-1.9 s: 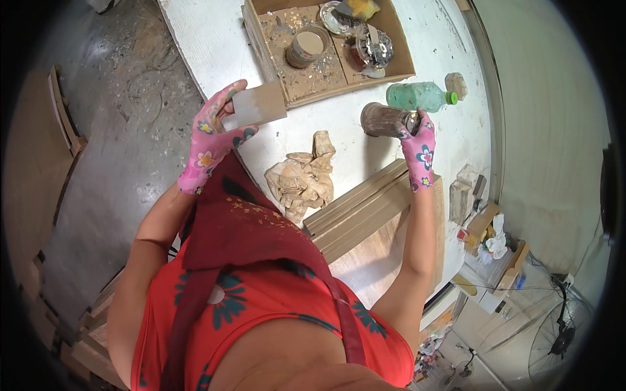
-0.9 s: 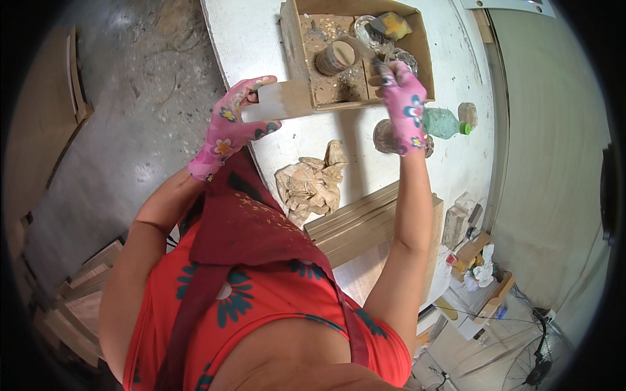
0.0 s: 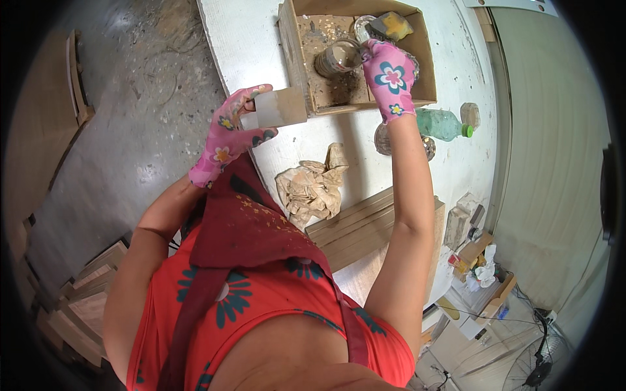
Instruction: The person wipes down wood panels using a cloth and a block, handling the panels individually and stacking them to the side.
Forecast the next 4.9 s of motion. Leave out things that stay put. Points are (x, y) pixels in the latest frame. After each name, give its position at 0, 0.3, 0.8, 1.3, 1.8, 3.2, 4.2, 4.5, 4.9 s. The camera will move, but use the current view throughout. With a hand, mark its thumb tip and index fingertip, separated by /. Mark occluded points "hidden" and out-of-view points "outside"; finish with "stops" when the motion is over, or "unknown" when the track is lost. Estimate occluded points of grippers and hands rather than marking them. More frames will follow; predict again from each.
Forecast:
flat rectangular scraper: (280, 108) (279, 106) (285, 101) (324, 54) (324, 53) (324, 47) (317, 40) (329, 51) (332, 54)
narrow putty knife: (360, 54) (360, 55) (368, 58) (367, 63) (375, 73) (363, 73) (391, 70) (369, 72) (371, 70)
left hand: (275, 131)/(267, 87) (276, 129)/(268, 85) (279, 124)/(272, 80) (315, 72)/(313, 36) (317, 72)/(313, 33) (323, 69)/(314, 26) (314, 63)/(308, 23) (323, 74)/(320, 29) (327, 77)/(322, 30)
right hand: (365, 56)/(365, 55) (362, 52)/(364, 48) (378, 61)/(376, 59) (375, 84)/(377, 73) (378, 85)/(379, 78) (371, 81)/(367, 79) (387, 90)/(388, 77) (377, 84)/(374, 78) (378, 80)/(375, 76)

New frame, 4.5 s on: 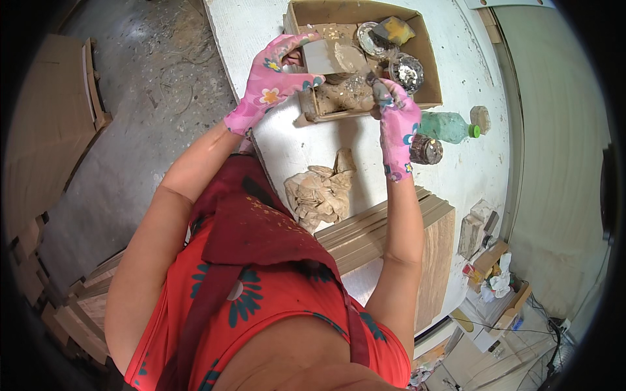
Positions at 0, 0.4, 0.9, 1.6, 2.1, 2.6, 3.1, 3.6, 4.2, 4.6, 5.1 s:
flat rectangular scraper: (328, 56) (331, 59) (332, 60) (324, 49) (324, 47) (323, 48) (312, 41) (328, 60) (313, 45) (325, 68) (288, 71)
narrow putty knife: (370, 75) (372, 73) (383, 70) (382, 73) (360, 78) (381, 75) (373, 74) (368, 78) (347, 69) (362, 81) (418, 73)
left hand: (323, 78)/(318, 35) (327, 80)/(320, 36) (327, 84)/(321, 38) (322, 73)/(313, 31) (321, 70)/(310, 28) (321, 71)/(310, 33) (310, 64)/(301, 30) (320, 82)/(318, 38) (311, 65)/(300, 30) (316, 87)/(315, 42) (279, 97)/(273, 54)
right hand: (378, 86)/(376, 81) (379, 82)/(377, 79) (388, 84)/(384, 79) (386, 90)/(384, 80) (375, 88)/(370, 83) (390, 86)/(388, 79) (381, 94)/(375, 77) (384, 85)/(382, 83) (367, 109)/(354, 79) (387, 88)/(380, 87) (432, 80)/(428, 76)

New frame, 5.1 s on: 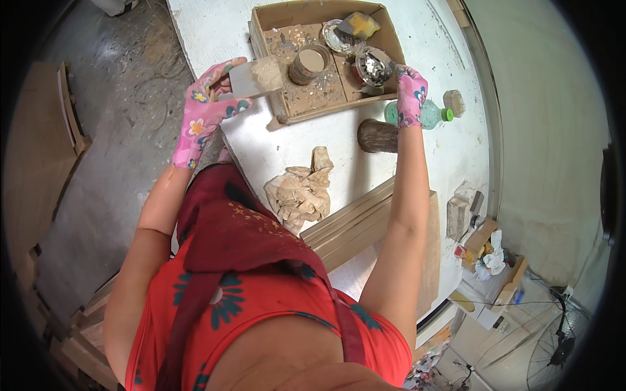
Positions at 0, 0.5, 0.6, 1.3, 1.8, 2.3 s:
flat rectangular scraper: (255, 77) (243, 90) (243, 90) (239, 96) (225, 106) (216, 114)
tall brown-stained jar: (382, 137) (382, 137) (382, 137) (371, 164) (291, 83) (274, 73)
left hand: (249, 104)/(240, 62) (237, 115)/(228, 76) (237, 116)/(229, 77) (234, 121)/(226, 82) (221, 131)/(211, 92) (213, 138)/(204, 102)
right hand: (401, 70)/(397, 67) (395, 68)/(393, 65) (397, 70)/(395, 69) (403, 149)/(419, 130) (365, 66)/(392, 37) (327, 62)/(349, 36)

